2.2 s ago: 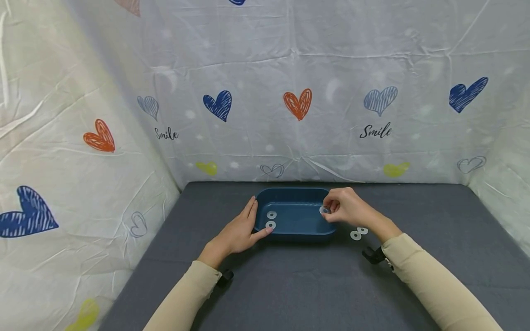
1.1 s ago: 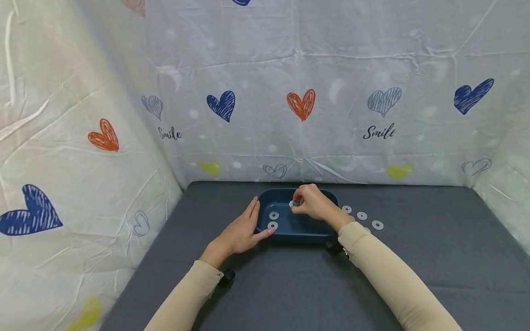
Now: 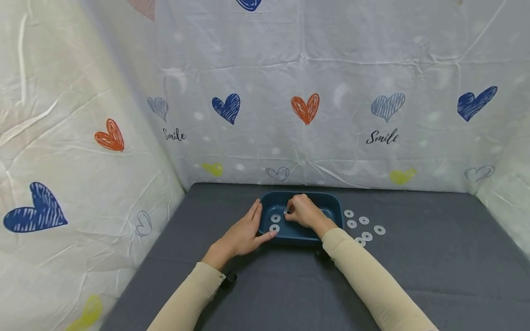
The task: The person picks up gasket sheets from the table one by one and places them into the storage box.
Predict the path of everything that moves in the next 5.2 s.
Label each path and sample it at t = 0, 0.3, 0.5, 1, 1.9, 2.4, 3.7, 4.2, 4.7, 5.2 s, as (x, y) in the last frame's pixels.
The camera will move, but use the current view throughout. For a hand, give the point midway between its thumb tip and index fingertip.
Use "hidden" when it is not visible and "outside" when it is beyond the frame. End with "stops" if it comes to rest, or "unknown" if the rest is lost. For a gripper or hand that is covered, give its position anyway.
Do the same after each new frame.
silver metal washer: (379, 230) (379, 230) (379, 230) (379, 230) (379, 230) (379, 230) (379, 230) (380, 228) (380, 228) (376, 219)
right hand: (271, 212) (272, 213) (273, 212) (285, 212) (325, 216) (349, 219) (358, 225) (359, 226) (359, 225) (355, 218)

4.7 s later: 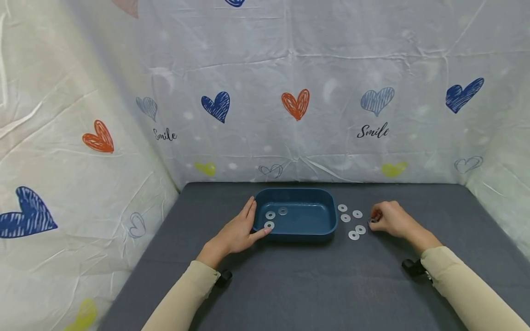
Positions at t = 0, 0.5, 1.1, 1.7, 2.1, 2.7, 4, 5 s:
silver metal washer: (373, 222) (368, 213) (359, 210) (342, 210) (327, 215) (307, 211) (280, 217) (281, 221)
right hand: (352, 219) (348, 213) (338, 209) (322, 210) (308, 214) (288, 211) (262, 216) (263, 218)

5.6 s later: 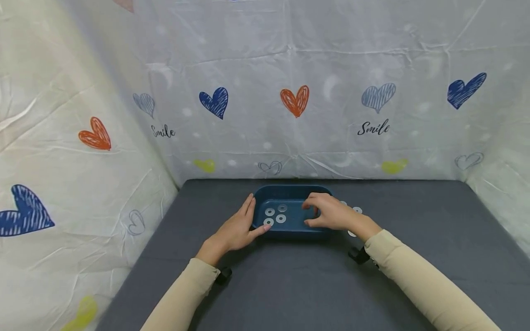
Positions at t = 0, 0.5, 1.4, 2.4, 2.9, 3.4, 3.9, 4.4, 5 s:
silver metal washer: (360, 227) (360, 227) (360, 227) (360, 227) (360, 226) (361, 225) (357, 219) (343, 213) (324, 208)
right hand: (286, 215) (304, 220) (337, 221) (338, 224) (340, 225) (341, 225) (336, 219) (323, 214) (305, 209)

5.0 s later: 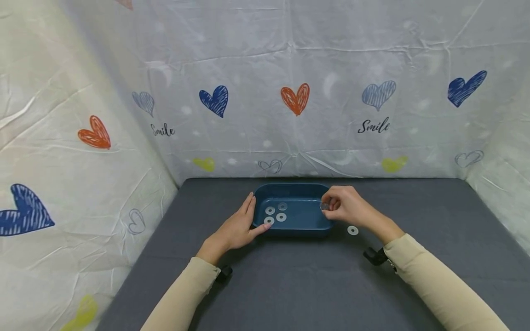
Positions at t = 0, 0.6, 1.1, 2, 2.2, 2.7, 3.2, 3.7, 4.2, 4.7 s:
silver metal washer: (325, 206) (307, 201) (300, 200) (295, 206) stops
right hand: (305, 208) (288, 202) (281, 200) (275, 204) (275, 207) (275, 208) (288, 206) (306, 208) (330, 210) (340, 208)

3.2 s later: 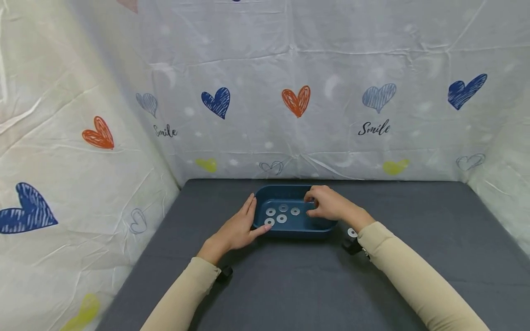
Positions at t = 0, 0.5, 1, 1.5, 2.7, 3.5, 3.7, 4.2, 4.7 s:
right hand: (288, 207) (306, 209) (330, 211) (341, 210) (337, 209) (339, 210) (338, 210) (338, 210) (331, 207)

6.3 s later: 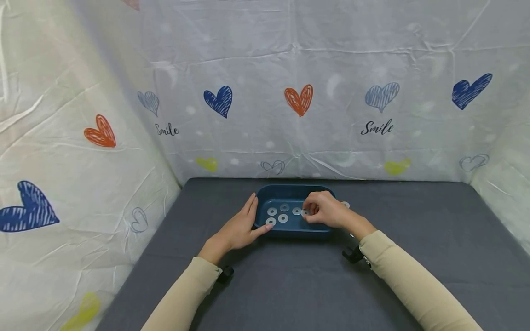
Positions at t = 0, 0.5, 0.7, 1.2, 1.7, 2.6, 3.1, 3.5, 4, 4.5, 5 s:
silver metal washer: (306, 213) (297, 218) stops
right hand: (287, 212) (278, 217) (277, 217) (277, 217) (283, 214) (322, 214) (333, 221) (336, 227) (335, 230) stops

